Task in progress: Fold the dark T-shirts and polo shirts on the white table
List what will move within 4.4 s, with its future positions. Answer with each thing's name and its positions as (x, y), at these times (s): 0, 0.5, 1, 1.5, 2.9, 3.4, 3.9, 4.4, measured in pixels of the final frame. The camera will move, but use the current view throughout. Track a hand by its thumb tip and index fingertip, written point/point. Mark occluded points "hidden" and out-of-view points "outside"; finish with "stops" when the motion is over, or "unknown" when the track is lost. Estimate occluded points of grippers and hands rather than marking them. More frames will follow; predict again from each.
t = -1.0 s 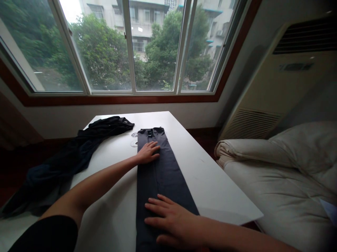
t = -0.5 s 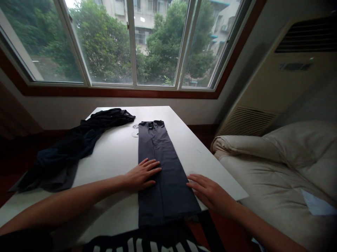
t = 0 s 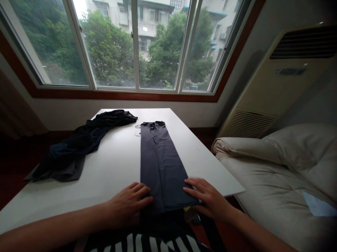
grey shirt: (161, 165) (162, 165) (165, 170) (175, 193) (164, 163) (164, 161) (163, 160) (160, 152)
left hand: (141, 220)/(154, 202) (142, 201)/(151, 199) (152, 188)/(157, 190) (156, 246)/(164, 228) (152, 151)/(153, 144) (145, 148)/(144, 140) (163, 170)/(167, 158) (160, 167)/(165, 157)
right hand: (193, 203)/(183, 189) (197, 191)/(182, 185) (207, 189)/(194, 184) (271, 195)/(241, 189) (165, 138)/(165, 137) (165, 144)/(166, 138) (165, 146)/(162, 145) (163, 144)/(163, 137)

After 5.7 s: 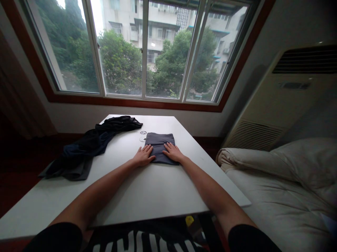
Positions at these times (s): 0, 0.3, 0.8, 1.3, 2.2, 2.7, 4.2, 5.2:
grey shirt: (161, 148) (162, 148) (160, 147) (161, 155) (163, 151) (163, 151) (177, 141) (177, 137)
left hand: (155, 157)/(154, 148) (153, 156)/(152, 148) (155, 159)/(154, 149) (163, 166)/(160, 163) (161, 172)/(167, 167) (150, 170)/(158, 164) (152, 157)/(153, 155) (154, 158)/(155, 154)
right hand: (162, 152)/(164, 145) (169, 149)/(172, 143) (160, 155)/(164, 147) (161, 155)/(159, 148) (170, 151)/(169, 146) (166, 153)/(165, 150) (171, 149)/(173, 143) (170, 148)/(172, 143)

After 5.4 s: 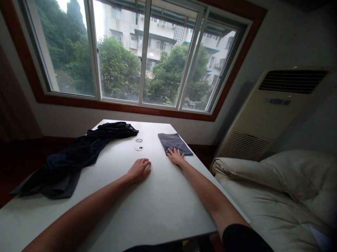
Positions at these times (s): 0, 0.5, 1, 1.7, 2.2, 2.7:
black polo shirt: (108, 132) (108, 132) (108, 132) (106, 132) (114, 134) (145, 173)
left hand: (149, 171)/(151, 166) (149, 170)/(151, 165) (143, 157)/(145, 156) (90, 141)/(87, 139) (119, 134)/(119, 132) (160, 188)/(166, 186)
right hand: (167, 154)/(169, 149) (166, 148)/(169, 143) (169, 145)/(170, 144) (168, 147)/(167, 144) (165, 146)/(164, 143) (159, 147)/(159, 147)

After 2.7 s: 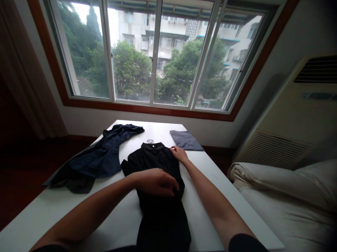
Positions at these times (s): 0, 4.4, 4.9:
black polo shirt: (157, 175) (171, 100) (161, 142)
right hand: (171, 149)/(171, 148) (289, 2)/(305, 37) unknown

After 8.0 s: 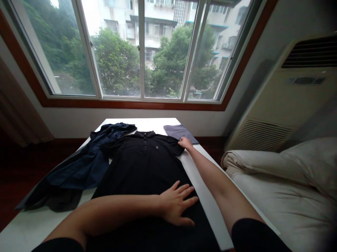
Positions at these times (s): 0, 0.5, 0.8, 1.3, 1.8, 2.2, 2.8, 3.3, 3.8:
black polo shirt: (146, 176) (147, 178) (147, 178) (146, 180) (144, 179) (144, 186) (143, 189) (143, 186) (141, 184)
left hand: (197, 227)/(200, 198) (206, 234)/(207, 201) (199, 245)/(205, 214) outside/(199, 223) (166, 209)/(172, 190) (109, 148)/(100, 144) (103, 149)/(101, 144) (113, 138)/(114, 134) (128, 144)/(130, 142)

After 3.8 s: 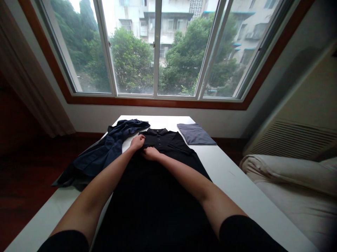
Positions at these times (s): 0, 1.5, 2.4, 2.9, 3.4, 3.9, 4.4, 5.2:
black polo shirt: (156, 181) (161, 177) (163, 177) (163, 178) (163, 177) (162, 176) (161, 175) (155, 176)
left hand: (144, 140)/(145, 139) (158, 154)/(156, 147) outside/(201, 221) (167, 173)/(168, 161) (211, 227)/(217, 216) (228, 218)/(226, 218) (206, 220)/(210, 215) (190, 229)/(191, 228)
right hand: (142, 154)/(142, 153) (174, 141)/(174, 138) (181, 158)/(179, 149) (178, 165)/(174, 157) (184, 141)/(182, 141) (183, 140)/(181, 138) (179, 138)/(178, 136) (168, 128)/(166, 127)

